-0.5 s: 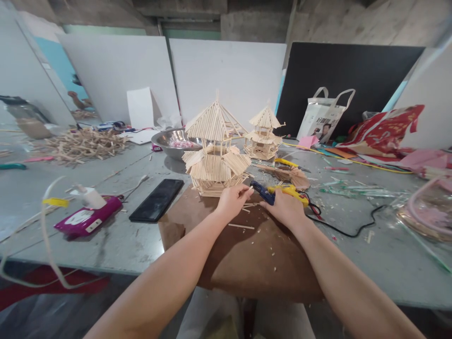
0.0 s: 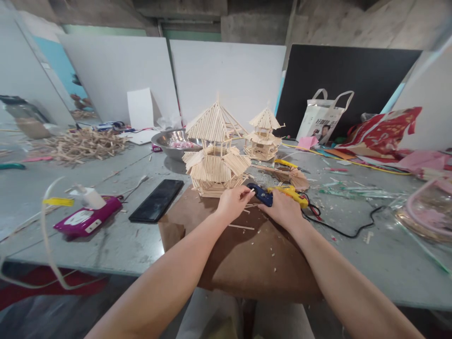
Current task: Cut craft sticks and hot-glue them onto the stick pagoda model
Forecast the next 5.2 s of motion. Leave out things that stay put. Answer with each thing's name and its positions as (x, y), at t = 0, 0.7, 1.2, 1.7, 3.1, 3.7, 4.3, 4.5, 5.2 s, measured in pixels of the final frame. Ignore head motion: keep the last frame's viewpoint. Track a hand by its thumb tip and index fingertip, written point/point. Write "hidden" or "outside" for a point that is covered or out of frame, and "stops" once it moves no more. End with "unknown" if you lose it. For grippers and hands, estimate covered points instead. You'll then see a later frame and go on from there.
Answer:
yellow hot glue gun: (292, 193) (292, 193) (292, 193) (287, 191) (283, 177) stops
short craft stick piece: (252, 190) (254, 196) (257, 195) (254, 195) (248, 193) (254, 199) (256, 197) (256, 195) (255, 192)
left hand: (253, 194)/(251, 196) (255, 199)/(254, 202) (257, 199)/(255, 202) (253, 198)/(252, 200) (246, 197)/(244, 199) (252, 204)/(250, 205) (255, 200)/(253, 202) (256, 198)/(253, 200) (255, 196)/(253, 196)
right hand: (260, 205)/(272, 198) (259, 198)/(256, 198) (260, 196)/(258, 197) (288, 192)/(294, 195) (274, 189)/(273, 184) stops

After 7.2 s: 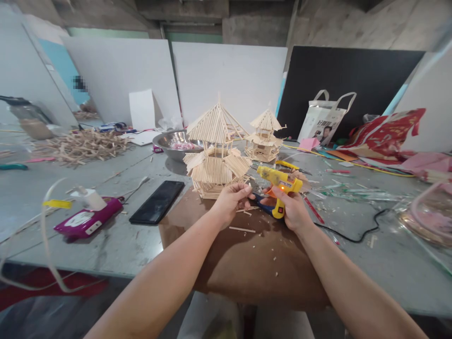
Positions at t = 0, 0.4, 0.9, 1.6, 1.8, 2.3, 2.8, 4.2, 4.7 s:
short craft stick piece: (251, 184) (248, 181) (244, 179) stops
left hand: (253, 188)/(250, 191) (249, 186)/(246, 189) (246, 184)/(242, 188) (245, 183)/(242, 187) (247, 185)/(244, 188) (246, 183)/(243, 187) stops

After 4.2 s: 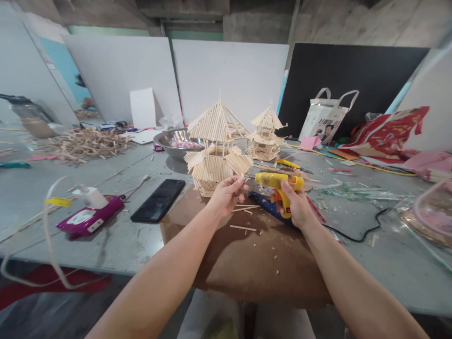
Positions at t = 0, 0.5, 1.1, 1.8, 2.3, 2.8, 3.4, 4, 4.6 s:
yellow hot glue gun: (282, 182) (281, 182) (290, 180) (309, 175) (297, 187) (300, 193) stops
short craft stick piece: (242, 176) (243, 176) (245, 177) (251, 183) (251, 184) (255, 186) (259, 190) stops
left hand: (244, 180)/(242, 184) (245, 181)/(242, 185) (246, 180)/(244, 185) (253, 186)/(250, 190) (254, 187)/(251, 191) (256, 189)/(254, 194) (261, 193)/(258, 197) stops
right hand: (284, 182)/(276, 188) (282, 183)/(275, 190) (288, 177)/(286, 182) (304, 182)/(311, 180) (299, 196)/(301, 186) (266, 194)/(266, 194) (264, 196)/(259, 195) stops

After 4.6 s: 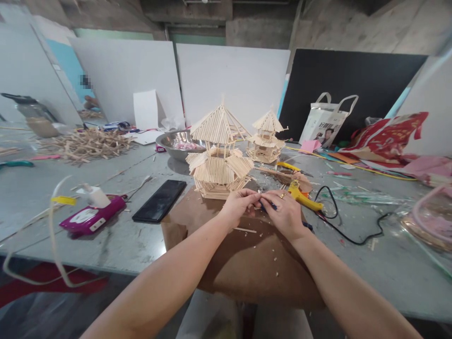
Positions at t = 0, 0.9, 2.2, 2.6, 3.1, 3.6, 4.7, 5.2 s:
yellow hot glue gun: (300, 195) (300, 195) (300, 195) (300, 195) (300, 195) (300, 195) hidden (292, 190)

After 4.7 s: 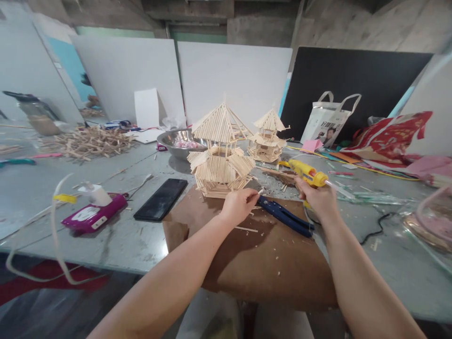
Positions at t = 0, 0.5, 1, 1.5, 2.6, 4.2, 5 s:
yellow hot glue gun: hidden (293, 189) (293, 189) (292, 188) (292, 189) hidden (297, 180)
left hand: (258, 196)/(258, 197) (254, 194)/(254, 195) (254, 194)/(255, 195) (255, 195)/(255, 195) (254, 193)/(253, 195) (235, 153)/(235, 156) (234, 144)/(235, 147)

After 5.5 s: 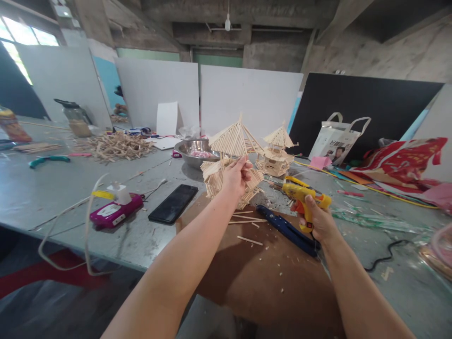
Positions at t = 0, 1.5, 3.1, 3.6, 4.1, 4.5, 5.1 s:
left hand: (247, 157)/(248, 160) (262, 189)/(261, 199) (244, 194)/(238, 195) (232, 190)/(225, 194) (234, 189)/(232, 191) stops

